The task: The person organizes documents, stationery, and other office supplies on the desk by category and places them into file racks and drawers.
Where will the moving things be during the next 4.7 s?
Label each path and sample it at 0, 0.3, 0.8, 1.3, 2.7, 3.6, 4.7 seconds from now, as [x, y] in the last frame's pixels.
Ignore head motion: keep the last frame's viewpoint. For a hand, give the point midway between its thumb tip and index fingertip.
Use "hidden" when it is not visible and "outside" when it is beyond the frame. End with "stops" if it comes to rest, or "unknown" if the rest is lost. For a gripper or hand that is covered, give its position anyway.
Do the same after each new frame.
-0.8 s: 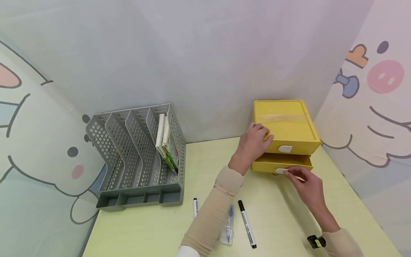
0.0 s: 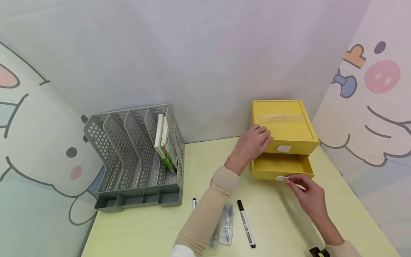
left hand: [273, 138] [273, 138] [273, 137] [273, 137] [273, 137] [255, 151] [231, 194]
right hand: [291, 183] [292, 187] [293, 191] [296, 193] [313, 193] [316, 175] [314, 175]

